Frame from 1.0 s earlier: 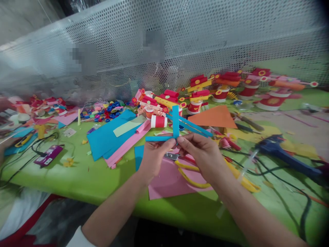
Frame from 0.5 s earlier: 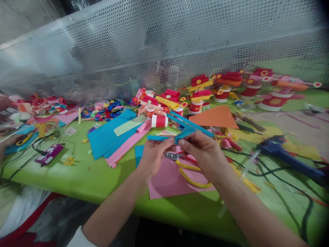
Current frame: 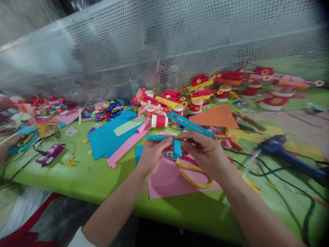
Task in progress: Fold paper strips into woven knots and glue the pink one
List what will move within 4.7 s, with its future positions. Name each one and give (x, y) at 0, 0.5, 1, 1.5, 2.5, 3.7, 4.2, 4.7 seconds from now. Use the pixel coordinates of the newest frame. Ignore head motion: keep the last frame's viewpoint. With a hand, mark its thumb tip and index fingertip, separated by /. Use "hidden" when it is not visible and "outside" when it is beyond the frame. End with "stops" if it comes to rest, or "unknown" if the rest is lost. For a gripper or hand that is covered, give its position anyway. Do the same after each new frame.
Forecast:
blue folded paper strips: (175, 141) (175, 143) (175, 144) (176, 145) (175, 144) (180, 150) stops
left hand: (174, 137)/(175, 136) (177, 139)/(178, 134) (179, 141)/(178, 137) (179, 142)/(180, 138) (179, 141)/(179, 137) (178, 142)/(176, 143) stops
right hand: (180, 142)/(176, 139) (177, 143)/(177, 140) (179, 145)/(178, 139) (180, 140)/(181, 136) (177, 141)/(181, 148) (178, 144)/(181, 148) (178, 145)/(181, 149) (183, 140)/(182, 152)

